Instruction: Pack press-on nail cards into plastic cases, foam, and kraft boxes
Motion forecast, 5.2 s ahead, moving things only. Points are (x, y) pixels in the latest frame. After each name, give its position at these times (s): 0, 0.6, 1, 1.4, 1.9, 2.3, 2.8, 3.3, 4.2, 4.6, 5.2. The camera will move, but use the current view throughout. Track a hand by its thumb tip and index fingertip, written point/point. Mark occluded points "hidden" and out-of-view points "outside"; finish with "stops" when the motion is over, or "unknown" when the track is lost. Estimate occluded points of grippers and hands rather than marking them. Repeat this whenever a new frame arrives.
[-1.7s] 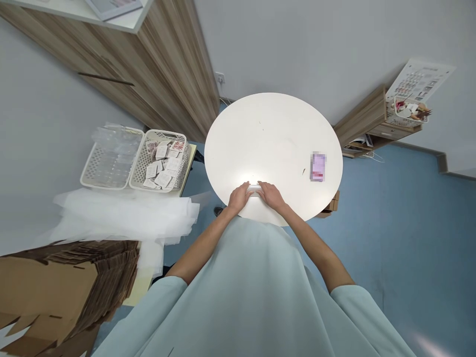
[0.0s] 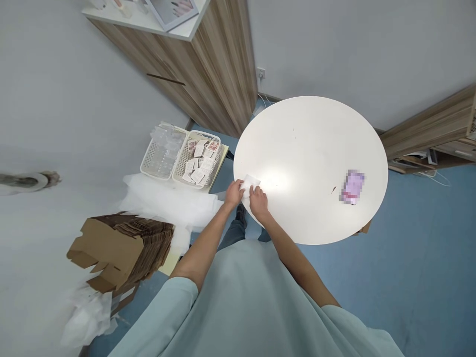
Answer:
folding kraft box: (106, 251) (106, 251) (106, 251) (106, 251) (106, 251) (91, 256) (27, 258) (255, 209) (293, 197) stops
left hand: (243, 190)/(244, 183) (246, 193)/(243, 182) (151, 251)/(149, 239) (133, 269)/(137, 260) (127, 265)/(137, 258) (93, 281)/(108, 269) (12, 317)/outside (238, 237)/(258, 237) (277, 219)/(287, 212) (269, 215)/(273, 214) (267, 208)/(272, 205)
right hand: (253, 196)/(250, 186) (249, 199)/(252, 186) (192, 244)/(195, 229) (151, 266)/(151, 252) (138, 272)/(137, 264) (143, 270)/(145, 266) (101, 287)/(118, 270) (297, 233)/(297, 235) (317, 219)/(322, 215) unknown

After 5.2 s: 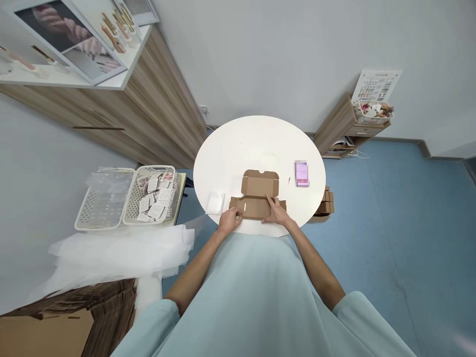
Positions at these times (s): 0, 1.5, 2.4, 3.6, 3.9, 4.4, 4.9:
white foam-wrapped case: (215, 203) (215, 203) (215, 203) (215, 203) (215, 202) (221, 203) (256, 210)
left hand: (239, 216)/(243, 212) (246, 209)/(244, 207) (243, 211)/(244, 211) (245, 211)/(244, 211) (219, 205)/(213, 203) (219, 205)/(212, 204) (253, 209)/(251, 205)
right hand: (262, 221)/(266, 194) (263, 219)/(266, 196) (285, 211)/(285, 212) (274, 209)/(274, 211) (277, 210)/(278, 215) (278, 210)/(278, 214) (261, 213)/(264, 192)

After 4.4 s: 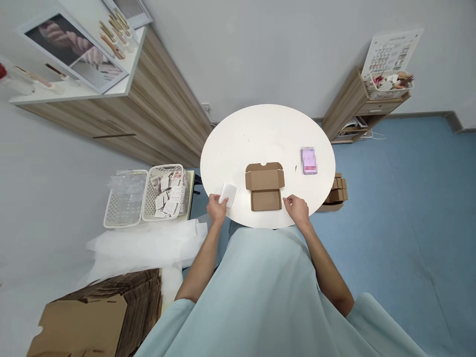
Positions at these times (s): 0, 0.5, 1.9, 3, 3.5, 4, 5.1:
white foam-wrapped case: (228, 195) (261, 200) (265, 196) (263, 191) (263, 191) hidden hidden
left hand: (226, 198)/(219, 197) (258, 199)/(257, 194) (264, 203)/(263, 193) (246, 179)/(238, 171) (252, 182)/(245, 169) (254, 203)/(250, 188) (252, 209)/(253, 202)
right hand: (285, 198)/(285, 202) (267, 202)/(268, 180) (272, 201)/(270, 197) (276, 175)/(278, 168) (276, 179)/(279, 167) (280, 201)/(280, 187) (284, 206)/(280, 201)

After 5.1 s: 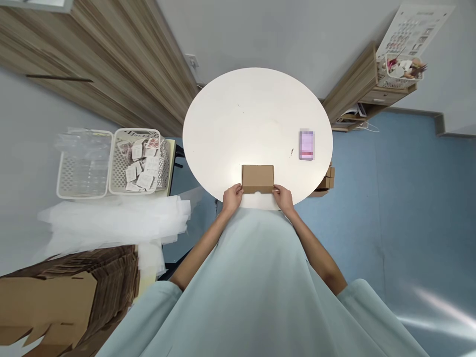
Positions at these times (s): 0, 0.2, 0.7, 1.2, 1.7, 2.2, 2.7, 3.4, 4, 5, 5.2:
folding kraft box: (258, 178) (258, 177) (262, 184) (262, 184) (262, 184) (261, 190) (261, 209) (294, 232) (350, 227) (347, 184) (347, 181)
left hand: (241, 191)/(243, 183) (243, 191)/(244, 182) (245, 185)/(245, 182) (247, 186)/(246, 180) (249, 184)/(247, 180) (249, 193)/(246, 186) (253, 219)/(250, 212) (283, 239)/(278, 231) (342, 228)/(333, 223) (346, 187)/(340, 187) (348, 181)/(342, 182)
right hand: (275, 190)/(271, 186) (274, 190)/(271, 184) (281, 182)/(276, 184) (279, 185)/(278, 178) (278, 185)/(277, 178) (276, 191)/(277, 184) (277, 218)/(276, 209) (312, 249)/(312, 240) (373, 242)/(365, 238) (355, 190)/(358, 189) (350, 186)/(353, 187)

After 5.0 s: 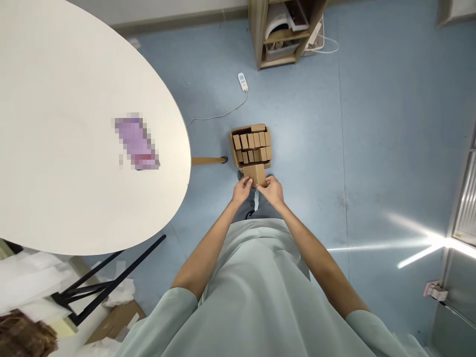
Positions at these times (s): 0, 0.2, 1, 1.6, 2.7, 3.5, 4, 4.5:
folding kraft box: (254, 176) (258, 168) (255, 154) (256, 155) (256, 155) hidden hidden hidden
left hand: (252, 179)/(251, 177) (257, 170)/(256, 168) (257, 158)/(253, 155) (259, 159)/(261, 159) (267, 225)/(269, 204) outside outside outside
right hand: (258, 185)/(263, 183) (258, 177)/(264, 176) (257, 160)/(258, 159) (259, 161)/(257, 161) (266, 207)/(265, 207) outside outside outside

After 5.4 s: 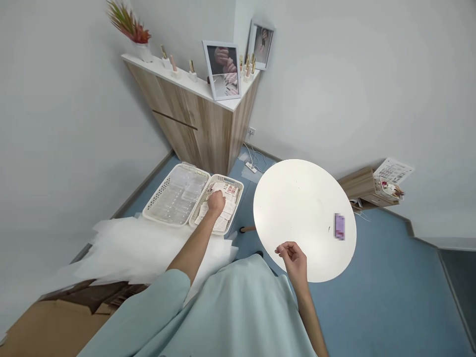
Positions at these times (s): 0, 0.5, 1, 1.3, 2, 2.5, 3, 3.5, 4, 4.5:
card of brown press-on nails: hidden hidden (274, 213) (295, 223) (305, 233) (296, 235) (298, 241) stops
left hand: (225, 197)/(222, 196) (218, 197)/(218, 198) (271, 214)/(266, 215) (296, 224)/(287, 225) (310, 236)/(305, 229) (301, 243)/(289, 228) (296, 245)/(289, 238) (306, 252)/(299, 240) (299, 246)/(286, 231) (294, 241)/(286, 239)
right hand: (281, 246)/(280, 249) (278, 236)/(277, 240) (292, 227)/(289, 228) (303, 229)/(299, 233) (310, 239)/(306, 244) (304, 238)/(302, 240) (307, 236)/(303, 240) stops

